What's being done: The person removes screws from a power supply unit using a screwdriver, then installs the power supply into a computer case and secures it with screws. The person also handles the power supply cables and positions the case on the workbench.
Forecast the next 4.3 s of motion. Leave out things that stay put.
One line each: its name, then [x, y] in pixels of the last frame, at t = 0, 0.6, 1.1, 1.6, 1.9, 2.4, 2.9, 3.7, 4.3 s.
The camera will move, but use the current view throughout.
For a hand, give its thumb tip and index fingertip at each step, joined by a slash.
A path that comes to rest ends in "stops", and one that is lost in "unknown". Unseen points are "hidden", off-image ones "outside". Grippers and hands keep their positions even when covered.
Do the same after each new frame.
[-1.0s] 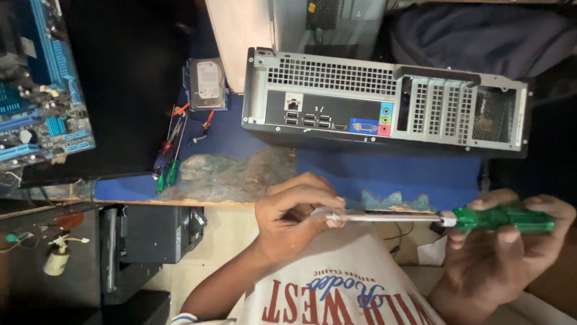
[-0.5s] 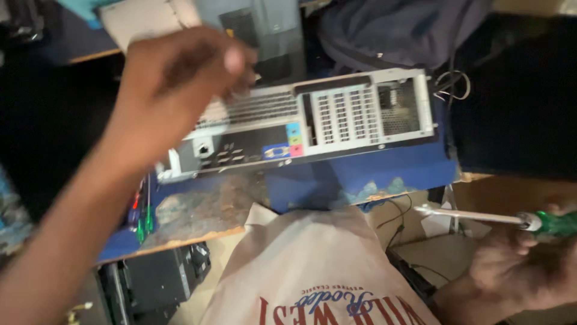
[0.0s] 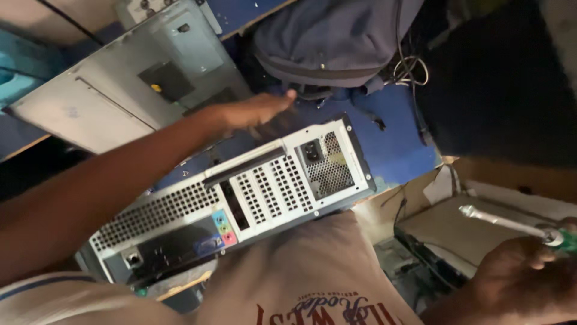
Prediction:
green-handled screwdriver: [552, 237] [541, 185] [541, 174] [545, 180] [454, 173] [424, 156] [414, 155] [415, 158] [449, 141]
slim desktop computer case: [230, 208] [251, 210] [256, 212] [259, 211] [260, 213] [255, 202] [255, 205] [251, 199] [252, 198]
power supply unit: [325, 164] [330, 168] [333, 168] [336, 166] [340, 168] [330, 158] [335, 165] [331, 157] [331, 156]
left hand: [292, 93]/[295, 111] [332, 123]/[331, 129] [333, 122]/[329, 142] [338, 118]/[330, 148] [341, 122]/[322, 136] [335, 110]/[329, 133] [347, 123]/[332, 135] [341, 120]/[331, 136] [341, 117]/[331, 132]
right hand: outside/[575, 251] outside outside outside/[565, 196] [484, 173]/[470, 151] [472, 160]/[461, 144] [461, 156]/[452, 147] [463, 163]/[455, 152] [490, 149]/[482, 145]

